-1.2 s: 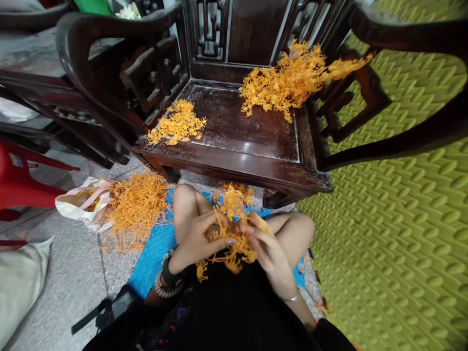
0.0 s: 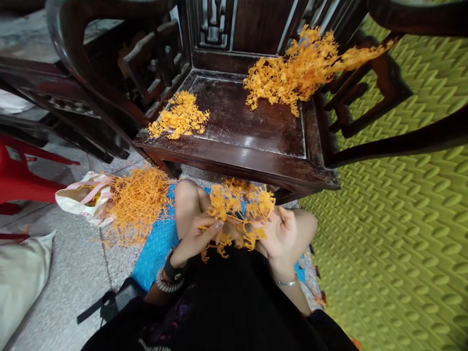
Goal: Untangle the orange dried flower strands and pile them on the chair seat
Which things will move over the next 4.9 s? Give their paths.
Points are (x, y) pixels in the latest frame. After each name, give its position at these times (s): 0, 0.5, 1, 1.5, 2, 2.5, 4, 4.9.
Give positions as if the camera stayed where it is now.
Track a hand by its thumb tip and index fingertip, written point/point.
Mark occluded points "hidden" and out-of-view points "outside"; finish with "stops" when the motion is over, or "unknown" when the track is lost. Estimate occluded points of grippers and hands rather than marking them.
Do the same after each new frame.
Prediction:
orange dried flower strand: (235, 218) (235, 219) (225, 231) (225, 234) (217, 228) (210, 216) (252, 223) (260, 241)
left hand: (221, 221)/(215, 244) (228, 216)/(234, 215) (230, 236)/(229, 236) (215, 227)/(223, 232) (217, 203)/(222, 206) (198, 194)/(202, 214) (201, 111)/(201, 114) (230, 241)/(220, 242)
right hand: (277, 200)/(250, 197) (231, 220)/(234, 207) (220, 227)/(218, 223) (219, 214)/(219, 221) (216, 217)/(214, 227) (211, 225)/(209, 233) (257, 208)/(252, 211) unknown

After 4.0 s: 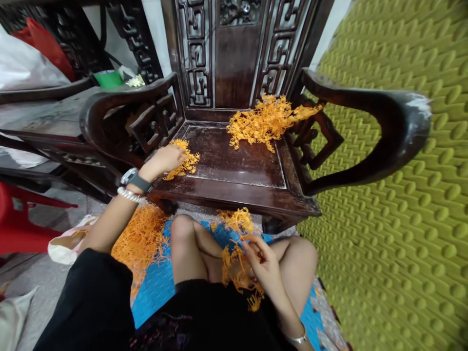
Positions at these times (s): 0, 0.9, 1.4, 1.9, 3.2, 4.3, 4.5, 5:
orange dried flower strand: (240, 258) (245, 277) (245, 278) (284, 229) (316, 231) (237, 224) (232, 225) (245, 254)
left hand: (189, 158)/(189, 159) (216, 280)/(208, 282) (199, 280)/(189, 281) (172, 156)/(168, 161) (169, 159)/(171, 164) (214, 215)/(223, 214) (212, 218)/(221, 215) (208, 255)/(216, 244)

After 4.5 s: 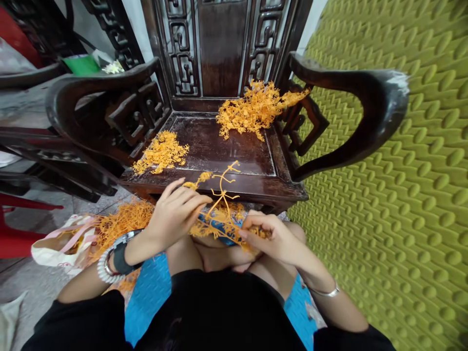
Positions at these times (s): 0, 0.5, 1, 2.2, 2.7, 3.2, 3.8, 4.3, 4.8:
orange dried flower strand: (222, 213) (234, 239) (233, 230) (234, 221) (268, 252) (306, 213) (264, 199) (273, 216) (255, 211)
left hand: (201, 207)/(210, 204) (196, 243)/(205, 232) (226, 250)/(214, 204) (225, 233)/(226, 207) (208, 284)/(198, 294) unknown
right hand: (239, 233)/(246, 242) (264, 244)/(255, 234) (253, 209)/(226, 215) (221, 227)/(217, 228) (241, 279)/(237, 286) (294, 230)/(282, 226) (265, 184)/(259, 191) (290, 180)/(287, 189) (286, 179)/(275, 187)

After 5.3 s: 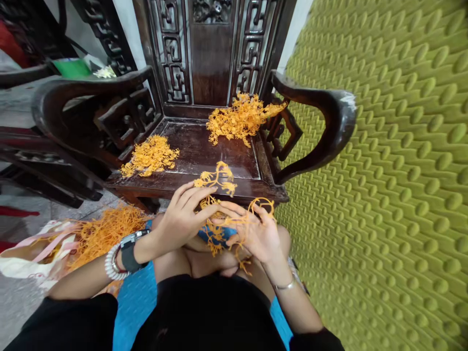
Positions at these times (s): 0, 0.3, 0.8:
orange dried flower strand: (225, 213) (226, 232) (230, 220)
left hand: (205, 210)/(218, 208) (206, 219)/(207, 191) (217, 237)/(217, 216)
right hand: (249, 201)/(224, 200) (249, 210)/(217, 223) (231, 210)/(221, 219)

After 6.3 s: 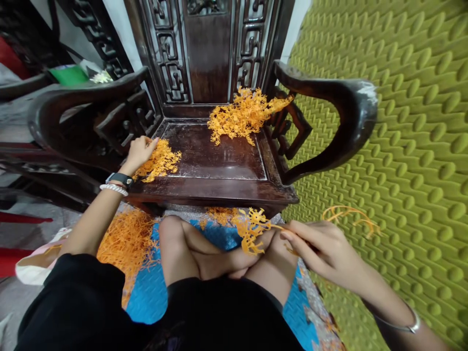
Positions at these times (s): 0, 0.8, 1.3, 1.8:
orange dried flower strand: (274, 228) (241, 293) (272, 341) (271, 255)
right hand: (285, 232)/(292, 249) (246, 287)/(256, 303) unknown

